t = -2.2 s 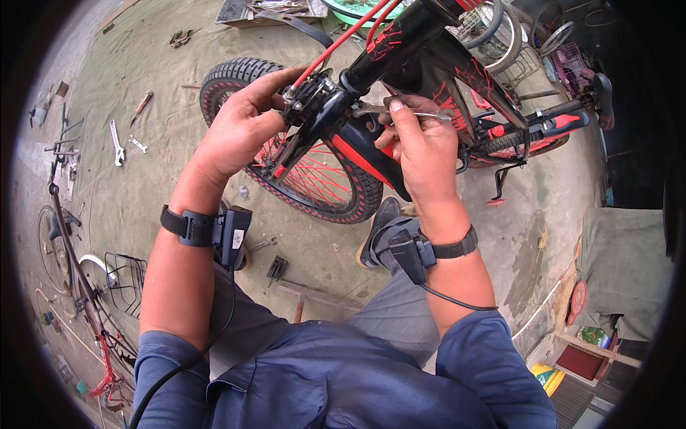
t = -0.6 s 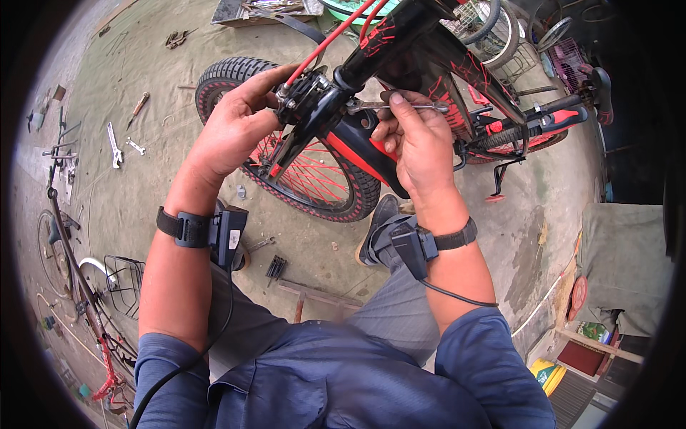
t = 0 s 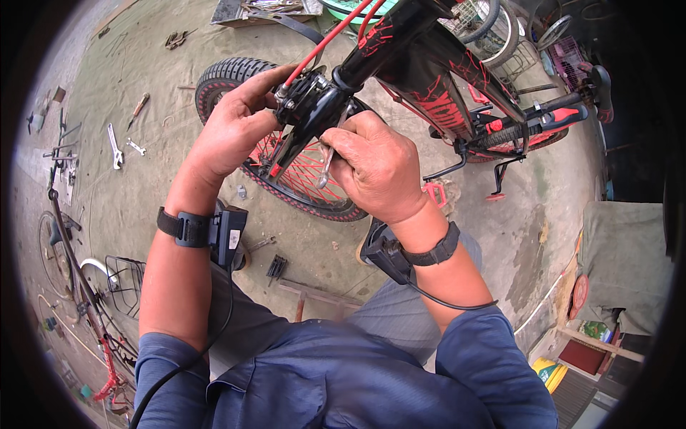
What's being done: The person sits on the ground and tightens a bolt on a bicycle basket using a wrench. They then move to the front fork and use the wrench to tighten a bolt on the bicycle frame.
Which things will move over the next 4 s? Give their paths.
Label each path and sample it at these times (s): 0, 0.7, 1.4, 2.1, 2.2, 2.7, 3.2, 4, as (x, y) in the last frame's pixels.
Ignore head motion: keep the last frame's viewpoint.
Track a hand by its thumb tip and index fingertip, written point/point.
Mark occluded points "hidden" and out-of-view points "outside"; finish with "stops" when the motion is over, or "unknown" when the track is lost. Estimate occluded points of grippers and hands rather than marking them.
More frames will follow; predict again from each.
silver combination wrench: (330, 153) (398, 102) (333, 150) (395, 97) (379, 103) (364, 107) (364, 107) (368, 102)
right hand: (341, 150)/(330, 134) (407, 93)/(392, 96) (342, 151)/(334, 138) (376, 109)/(381, 103) (366, 109)/(370, 104) (351, 109)/(358, 109) stops

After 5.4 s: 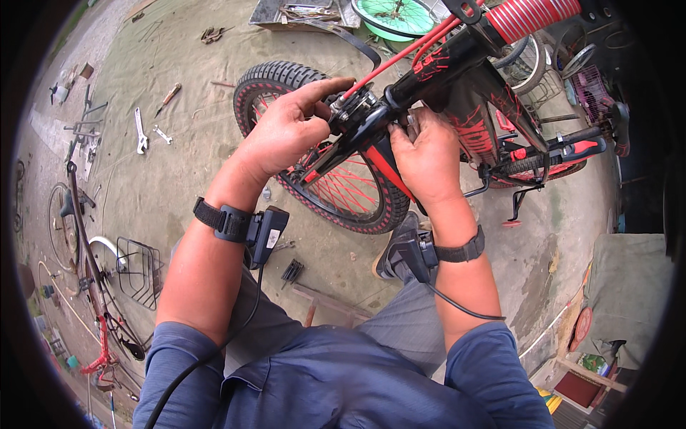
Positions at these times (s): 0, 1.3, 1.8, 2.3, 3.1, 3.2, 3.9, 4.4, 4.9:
silver combination wrench: (411, 124) (412, 128) (408, 125) (421, 127) (410, 125) (410, 124) (405, 123) (424, 122) (426, 123)
left hand: (320, 128)/(346, 85) (316, 130)/(341, 87) (320, 127)/(346, 82) (322, 126)/(348, 82) (322, 125)/(346, 81) (322, 125)/(346, 81) (317, 128)/(347, 83) (325, 132)/(349, 89) (339, 130)/(355, 90)

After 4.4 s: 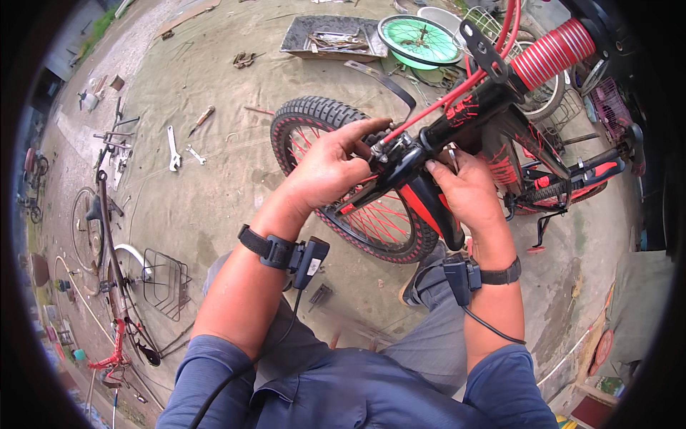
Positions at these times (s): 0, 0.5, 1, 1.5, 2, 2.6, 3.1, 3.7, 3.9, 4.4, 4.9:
silver combination wrench: (452, 158) (454, 157) (435, 162) (461, 161) (486, 167) (462, 163) (449, 178) (476, 165) (470, 163) (459, 165) (451, 180)
right hand: (429, 160)/(426, 155) (429, 163)/(426, 156) (423, 164)/(431, 162) (460, 164)/(454, 170) (506, 151)/(485, 159) (464, 157)/(457, 158) (436, 179)/(445, 172) (472, 159)/(467, 161) (482, 151)/(465, 155) (473, 155)/(457, 159) (438, 177)/(446, 173)

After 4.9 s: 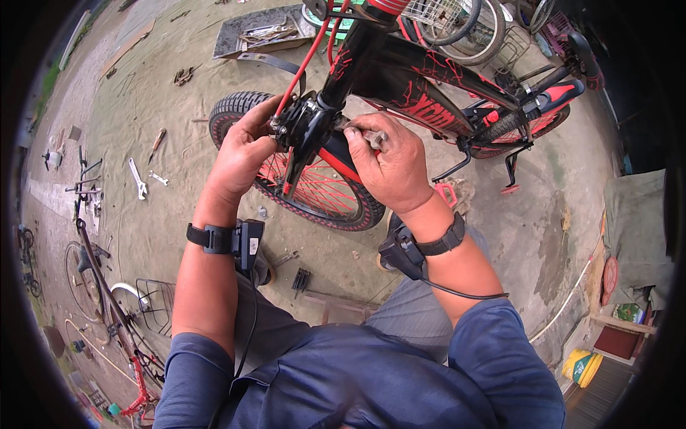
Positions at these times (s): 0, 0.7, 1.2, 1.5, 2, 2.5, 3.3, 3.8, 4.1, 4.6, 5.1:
silver combination wrench: (364, 133) (386, 113) (381, 116) (370, 122) (344, 154) (381, 114) (326, 164) (384, 113) stops
right hand: (351, 134)/(357, 127) (395, 99)/(382, 108) (393, 101)/(376, 111) (360, 120)/(365, 120) (337, 161)/(337, 149) (394, 99)/(380, 110) (328, 174)/(324, 162) (395, 99)/(383, 108) (396, 99)/(383, 109) (399, 105)/(385, 112) (390, 104)/(377, 110)

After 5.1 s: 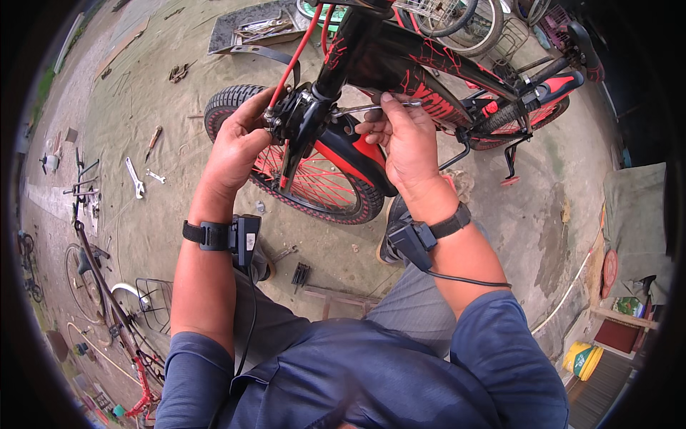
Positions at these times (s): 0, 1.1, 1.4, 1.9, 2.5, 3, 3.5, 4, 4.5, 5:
silver combination wrench: (378, 106) (379, 108) (378, 109) (337, 148) (385, 104) (380, 106) (375, 107) (326, 159) (386, 104) (378, 105)
right hand: (387, 94)/(375, 101) (390, 92)/(380, 101) (392, 92)/(382, 102) (336, 154)/(334, 144) (395, 89)/(385, 97) (392, 92)/(381, 101) (375, 100)/(370, 105) (321, 172)/(323, 162) (406, 86)/(389, 98) (393, 89)/(378, 99)

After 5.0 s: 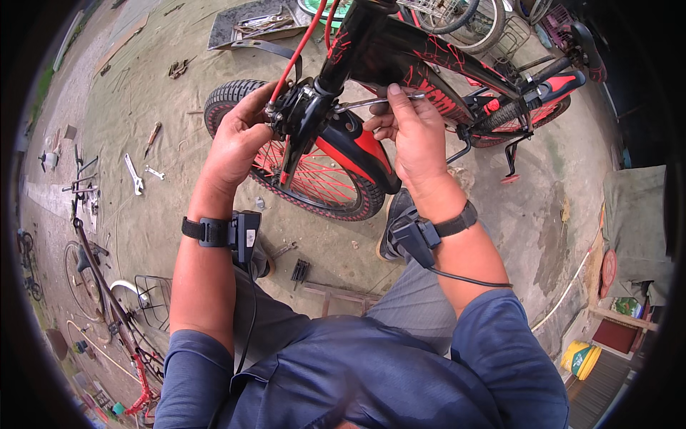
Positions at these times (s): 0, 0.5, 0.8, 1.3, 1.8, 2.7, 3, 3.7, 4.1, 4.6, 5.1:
silver combination wrench: (381, 101) (343, 139) (321, 152) (390, 96) (380, 101) (396, 96) (384, 99) (324, 148) (321, 152) (387, 96) (381, 101)
right hand: (395, 85)/(380, 95) (333, 148)/(336, 134) (324, 177)/(315, 167) (405, 82)/(396, 90) (389, 90)/(382, 94) (411, 82)/(402, 89) (399, 83)/(390, 91) (326, 169)/(315, 160) (325, 176)/(316, 165) (407, 82)/(398, 88) (403, 89)/(394, 95)

